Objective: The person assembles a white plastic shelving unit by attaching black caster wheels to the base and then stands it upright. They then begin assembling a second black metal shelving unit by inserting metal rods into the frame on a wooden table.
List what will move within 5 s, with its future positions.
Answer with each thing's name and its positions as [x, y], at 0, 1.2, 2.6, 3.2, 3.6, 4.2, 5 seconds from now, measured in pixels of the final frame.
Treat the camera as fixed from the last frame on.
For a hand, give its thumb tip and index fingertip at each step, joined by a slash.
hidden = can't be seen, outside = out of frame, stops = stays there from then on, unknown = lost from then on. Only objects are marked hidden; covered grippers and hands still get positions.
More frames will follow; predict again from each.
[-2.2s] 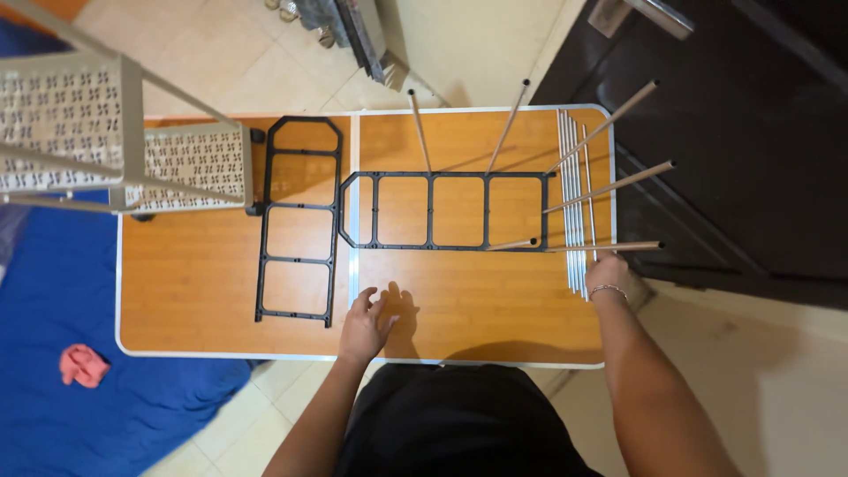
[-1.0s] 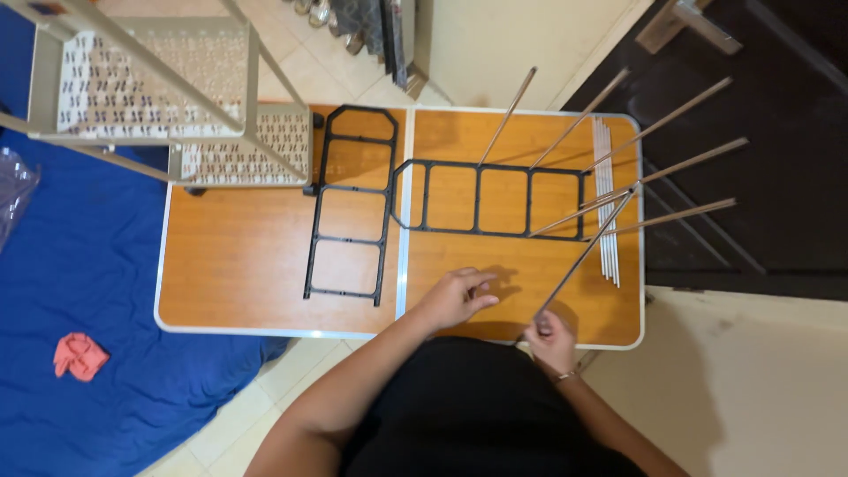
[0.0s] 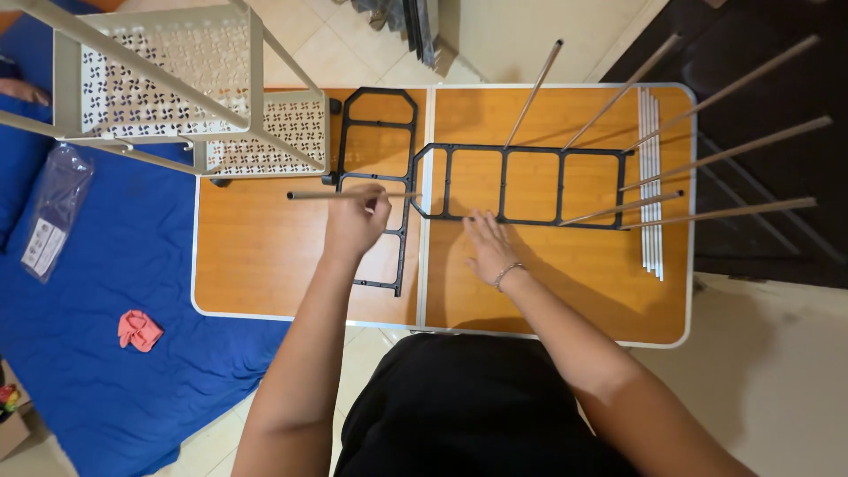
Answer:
metal rod: [351, 195] [432, 109] [452, 85] [448, 74] [468, 79] stops
metal rod: hidden hidden hidden hidden hidden [657, 179] [677, 235]
left hand: [386, 193]/[383, 188] [442, 122]/[440, 126] [456, 110]/[450, 114] [449, 122]/[435, 115] [544, 230]/[540, 230] [645, 253]/[642, 251] [632, 255]/[624, 244]
right hand: [467, 261]/[468, 218] [491, 270]/[499, 221] [495, 270]/[500, 221] [504, 262]/[503, 227] [613, 283]/[617, 276] [657, 276]/[663, 272] [659, 329]/[665, 326]

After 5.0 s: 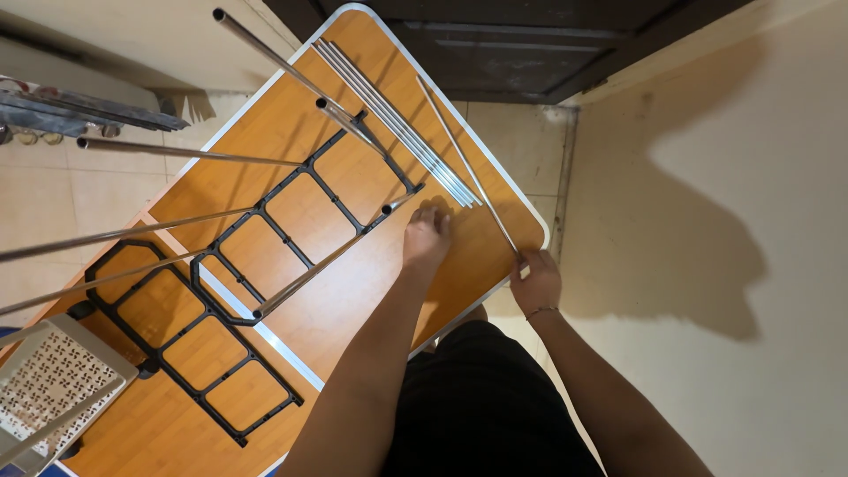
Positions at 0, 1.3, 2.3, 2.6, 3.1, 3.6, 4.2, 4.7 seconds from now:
metal rod: [468, 166] [504, 206] [163, 468] outside outside [179, 368] [128, 389] [127, 378]
left hand: [446, 219]/[437, 210] [487, 163]/[493, 160] outside outside outside [57, 475]/[56, 472] [119, 389]/[114, 390] [128, 370]/[117, 381]
right hand: [516, 262]/[519, 255] [541, 290]/[543, 288] [300, 343]/[294, 343] [265, 364]/[259, 366] [275, 362]/[268, 363] [280, 313]/[257, 291] [329, 308]/[304, 272] [330, 308]/[298, 263]

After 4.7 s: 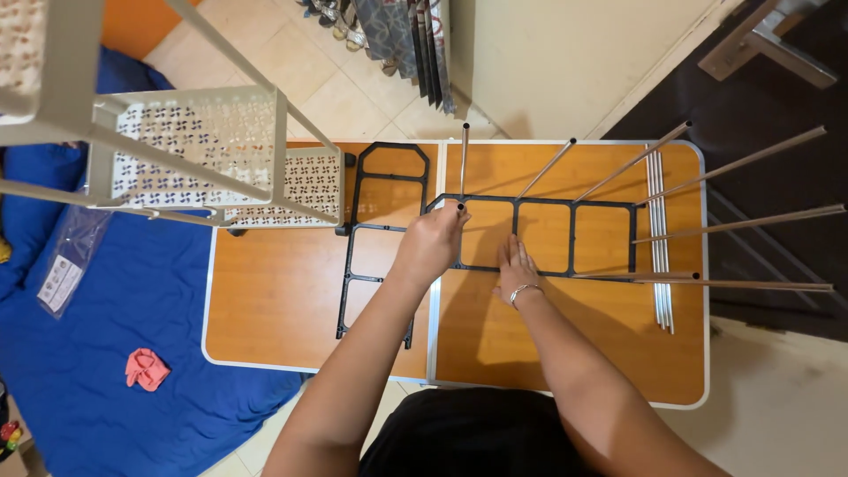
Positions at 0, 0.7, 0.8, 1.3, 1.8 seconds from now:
metal rod: [460, 219] [469, 210] [471, 202] [483, 198] [482, 165]
left hand: [465, 215]/[454, 215] [475, 209]/[471, 202] [478, 207]/[469, 206] [489, 200]/[484, 194] [486, 167]/[485, 163]
right hand: [493, 291]/[503, 243] [506, 286]/[512, 250] [520, 299]/[524, 272] [587, 294]/[635, 266] [593, 276]/[620, 244]

